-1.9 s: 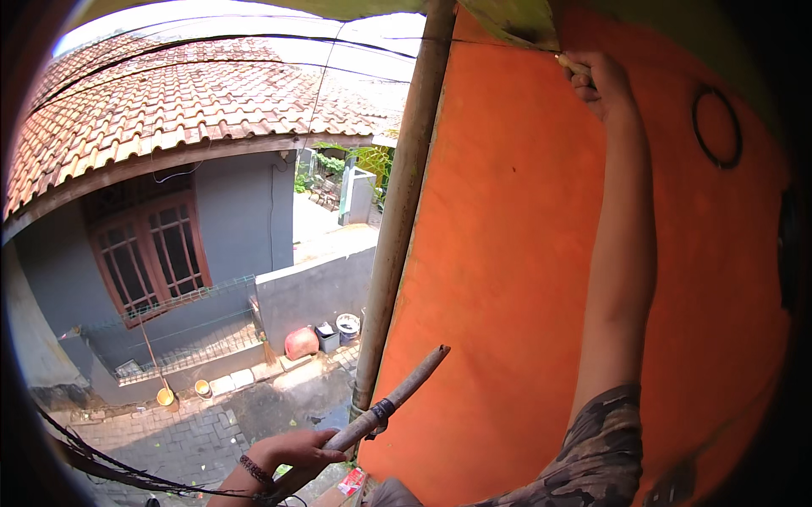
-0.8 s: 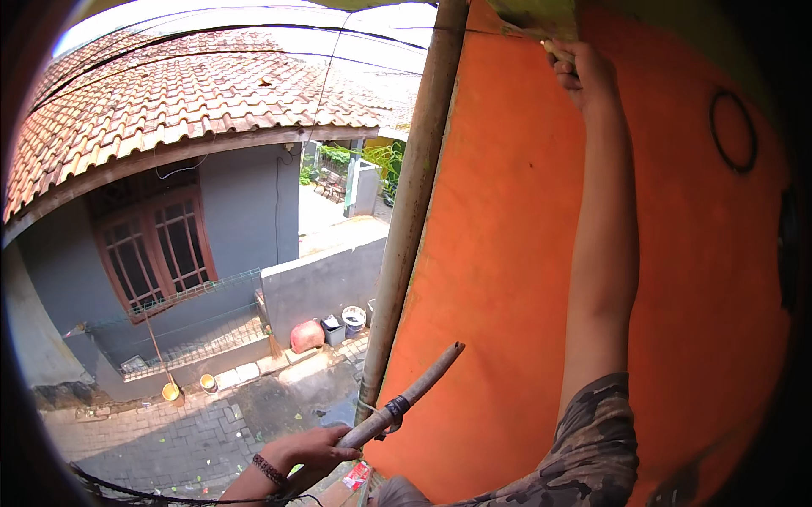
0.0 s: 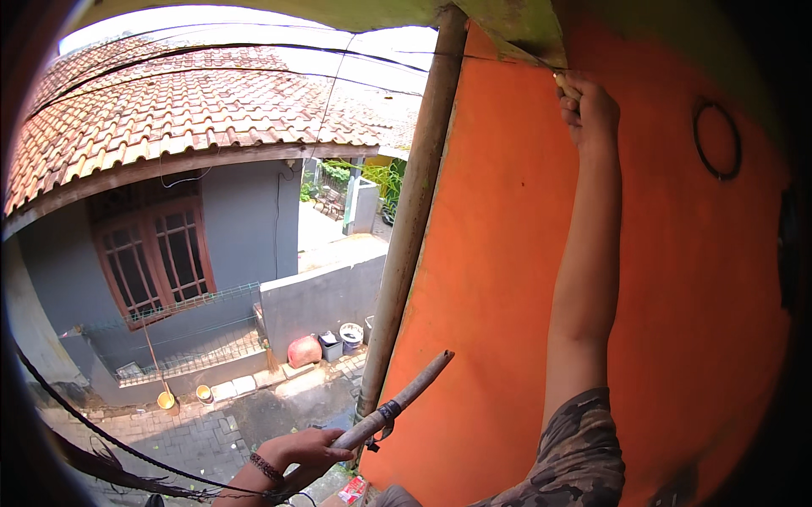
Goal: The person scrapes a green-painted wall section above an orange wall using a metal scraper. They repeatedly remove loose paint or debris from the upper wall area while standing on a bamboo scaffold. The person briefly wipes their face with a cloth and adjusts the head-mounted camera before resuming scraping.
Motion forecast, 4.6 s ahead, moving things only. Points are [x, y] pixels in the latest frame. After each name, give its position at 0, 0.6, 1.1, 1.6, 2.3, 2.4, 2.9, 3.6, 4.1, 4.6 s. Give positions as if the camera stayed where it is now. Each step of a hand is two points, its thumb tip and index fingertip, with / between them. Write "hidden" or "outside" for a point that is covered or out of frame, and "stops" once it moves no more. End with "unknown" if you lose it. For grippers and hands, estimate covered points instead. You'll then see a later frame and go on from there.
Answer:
metal scraper with wooden handle: [549, 70] [495, 63] [458, 50] [485, 52] [539, 69] [543, 64] [552, 91] [492, 28] [543, 40] [527, 44]
right hand: [567, 72]/[563, 74] [504, 70]/[502, 67] [456, 60]/[457, 52] [485, 59]/[480, 66] [533, 74]/[532, 80] [527, 62]/[524, 66] [534, 104]/[536, 100] [467, 26]/[462, 30] [514, 31]/[510, 29] [502, 42]/[506, 44]

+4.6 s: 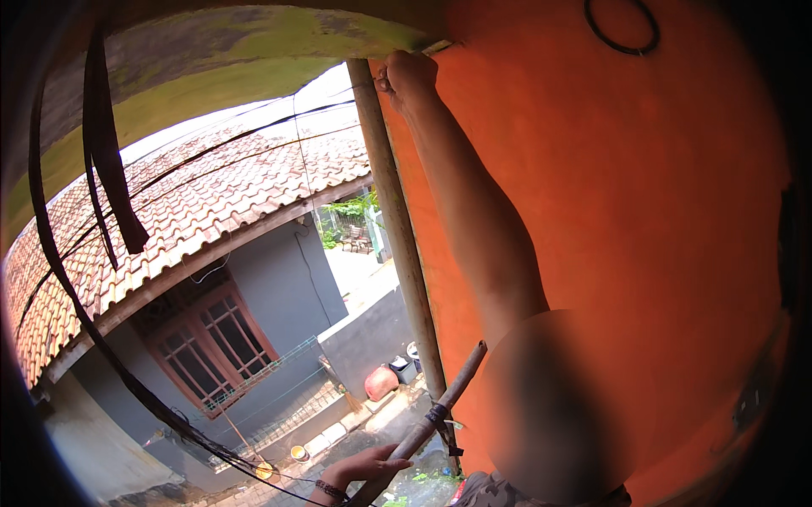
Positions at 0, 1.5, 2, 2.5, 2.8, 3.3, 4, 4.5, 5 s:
metal scraper with wooden handle: [412, 52] [428, 45] [427, 57] [422, 61] [409, 61] [425, 54] [437, 48] [430, 52] [417, 55]
right hand: [391, 64]/[394, 64] [394, 52]/[395, 56] [401, 69]/[402, 69] [397, 78]/[397, 80] [386, 72]/[385, 77] [393, 52]/[393, 53] [414, 53]/[412, 56] [407, 66]/[408, 69] [382, 64]/[385, 65]

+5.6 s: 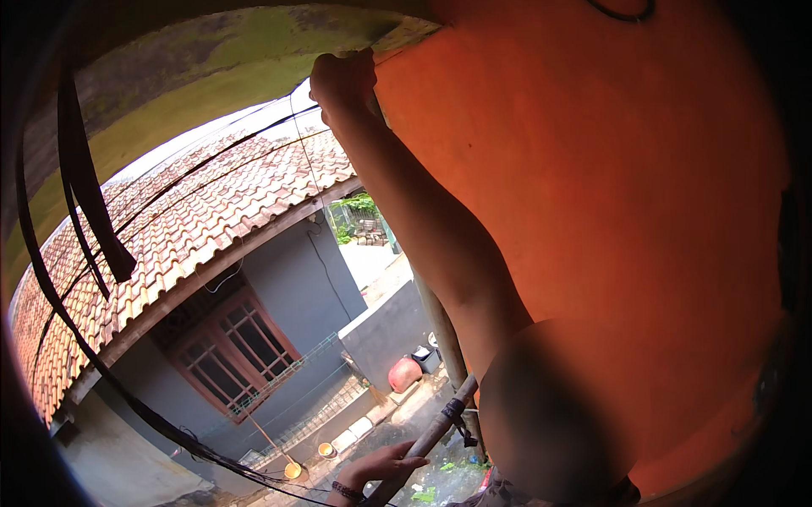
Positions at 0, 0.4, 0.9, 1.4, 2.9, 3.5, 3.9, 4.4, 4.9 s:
metal scraper with wooden handle: [368, 46] [352, 42] [335, 46] [294, 50] [311, 50] [319, 41] [346, 50] [422, 54] [403, 43]
left hand: [429, 462]/[423, 451] [424, 460]/[419, 452] [425, 464]/[422, 452] [422, 467]/[418, 449] [421, 476]/[414, 456] [423, 473]/[419, 455] [419, 474]/[414, 463] [413, 475]/[410, 460] [422, 466]/[420, 454]
right hand: [329, 67]/[346, 55] [317, 63]/[325, 59] [277, 81]/[330, 55] [234, 90]/[288, 65] [255, 100]/[302, 56] [255, 87]/[308, 57] [314, 89]/[330, 61] [443, 71]/[433, 58] [421, 44]/[420, 34]

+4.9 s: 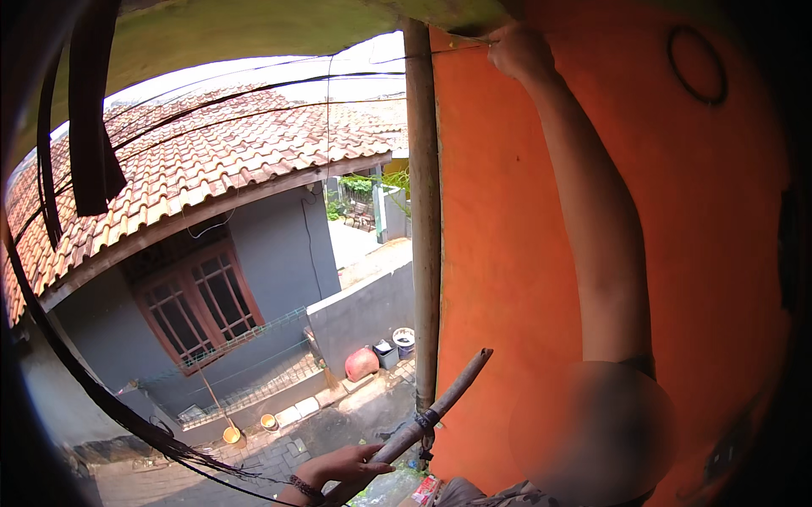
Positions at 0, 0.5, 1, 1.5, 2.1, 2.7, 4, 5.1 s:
metal scraper with wooden handle: [482, 38] [465, 40] [471, 45] [472, 41] [482, 46] [497, 40] [477, 35] [374, 42]
right hand: [501, 46]/[500, 36] [477, 49]/[475, 36] [490, 60]/[486, 50] [487, 53]/[485, 38] [498, 61]/[502, 68] [506, 49]/[506, 48] [479, 45]/[480, 34] [405, 76]/[401, 46]

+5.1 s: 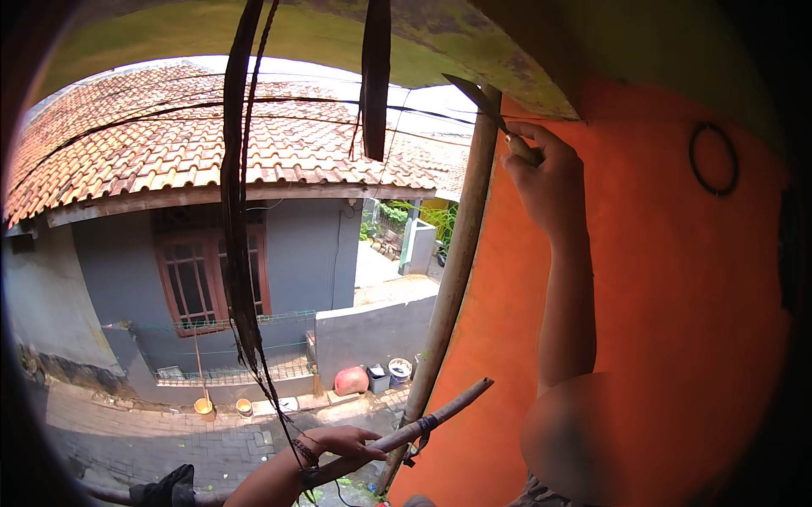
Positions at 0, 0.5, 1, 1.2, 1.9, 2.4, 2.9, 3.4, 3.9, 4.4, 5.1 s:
metal scraper with wooden handle: [500, 124] [426, 304] [353, 399] [357, 402] [380, 399] [587, 116] [575, 102] [566, 100] [578, 92] [600, 115] [582, 98]
left hand: [387, 458]/[383, 441] [319, 374]/[315, 389] [301, 365]/[309, 359] [308, 371]/[306, 358] [297, 376]/[293, 392] [356, 419]/[338, 416] [356, 428]/[334, 422] [355, 430]/[332, 423] [356, 428]/[336, 418] stops
right hand: [514, 156]/[515, 132] [425, 334]/[434, 313] [364, 424]/[367, 404] [368, 426]/[369, 407] [396, 414]/[397, 395] [603, 136]/[612, 154] [589, 112]/[594, 112] [582, 117]/[588, 128] [590, 106]/[592, 101] [606, 129]/[614, 120] [601, 98]/[614, 110]

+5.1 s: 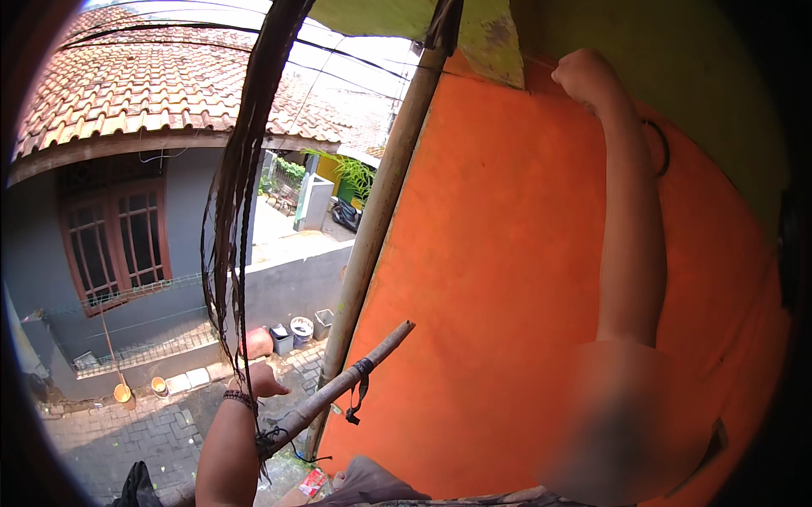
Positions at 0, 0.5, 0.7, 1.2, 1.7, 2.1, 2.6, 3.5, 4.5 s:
metal scraper with wooden handle: [546, 65] [554, 105] [486, 99] [476, 45] [485, 63] [479, 59] [472, 48] [496, 92] [508, 93]
left hand: [289, 393]/[265, 383] [288, 395]/[263, 386] [285, 397]/[262, 384] [274, 398]/[253, 382] [270, 396]/[248, 382] [269, 393]/[246, 377] stops
right hand: [563, 70]/[572, 81] [543, 109]/[541, 119] [478, 102]/[473, 108] [458, 46]/[453, 47] [462, 54]/[464, 55] [445, 37]/[443, 42] [439, 46]/[458, 50] [495, 98]/[492, 95] [502, 110]/[500, 107]

